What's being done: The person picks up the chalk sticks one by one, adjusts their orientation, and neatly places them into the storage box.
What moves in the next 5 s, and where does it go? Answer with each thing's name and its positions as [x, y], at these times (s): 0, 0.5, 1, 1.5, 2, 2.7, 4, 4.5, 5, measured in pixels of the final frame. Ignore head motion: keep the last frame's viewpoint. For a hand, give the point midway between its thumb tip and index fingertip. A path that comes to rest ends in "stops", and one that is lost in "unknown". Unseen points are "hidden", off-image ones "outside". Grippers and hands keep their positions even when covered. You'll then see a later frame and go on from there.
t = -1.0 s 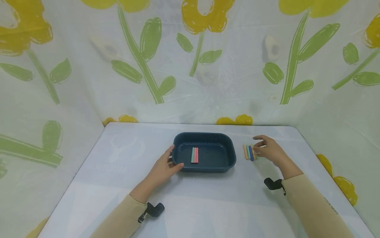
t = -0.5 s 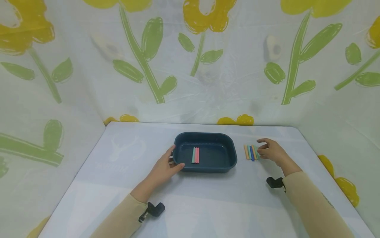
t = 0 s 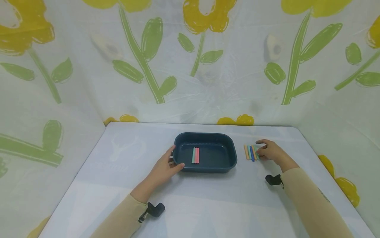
light green chalk stick: [257, 152] [256, 152] [257, 151] [258, 152] [258, 149] [248, 142] [209, 144] [204, 151] [201, 154]
right hand: [257, 149] [255, 151] [256, 151] [257, 150] [256, 146] [246, 138] [209, 141] [203, 148] [200, 152]

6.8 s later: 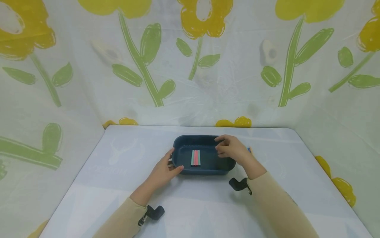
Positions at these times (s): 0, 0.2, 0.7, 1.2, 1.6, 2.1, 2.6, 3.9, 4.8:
right hand: [215, 145] [221, 143] [238, 139] [253, 138] [257, 142] [254, 147] [251, 151] [252, 152] [253, 144]

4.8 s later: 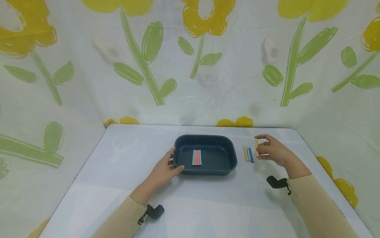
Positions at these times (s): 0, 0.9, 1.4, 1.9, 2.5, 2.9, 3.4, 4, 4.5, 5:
orange chalk stick: [256, 147] [235, 136] [221, 139] [211, 146] [205, 153] [204, 156] stops
right hand: [255, 143] [233, 133] [219, 135] [209, 142] [204, 151] [202, 153] [203, 153] [211, 146] [226, 142] [244, 142]

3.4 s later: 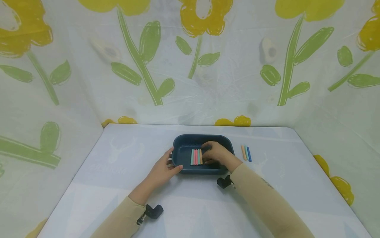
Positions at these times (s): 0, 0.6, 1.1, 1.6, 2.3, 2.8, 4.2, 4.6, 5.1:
blue chalk stick: [249, 154] [249, 154] [249, 154] [249, 154] [249, 154] [248, 154] [251, 151] [250, 149] [245, 144]
right hand: [201, 153] [209, 146] [225, 141] [242, 141] [250, 147] [249, 151] [250, 149] [249, 147] [244, 141]

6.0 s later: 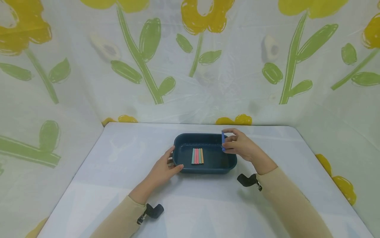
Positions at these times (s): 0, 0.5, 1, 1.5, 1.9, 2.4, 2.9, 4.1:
blue chalk stick: [223, 141] [212, 146] [206, 152] [205, 155] stops
right hand: [222, 139] [210, 143] [205, 149] [204, 153] [204, 153] [205, 152] [213, 147] [247, 141]

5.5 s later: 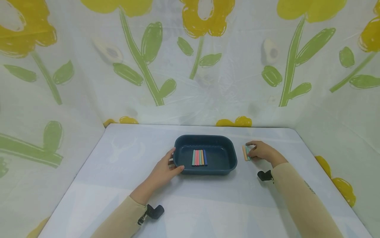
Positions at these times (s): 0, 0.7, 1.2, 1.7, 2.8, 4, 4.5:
light green chalk stick: [248, 153] [249, 152] [251, 147] [246, 143] [216, 146] [209, 156] [208, 158]
right hand: [247, 151] [248, 150] [250, 143] [244, 139] [215, 144] [207, 154] [209, 153]

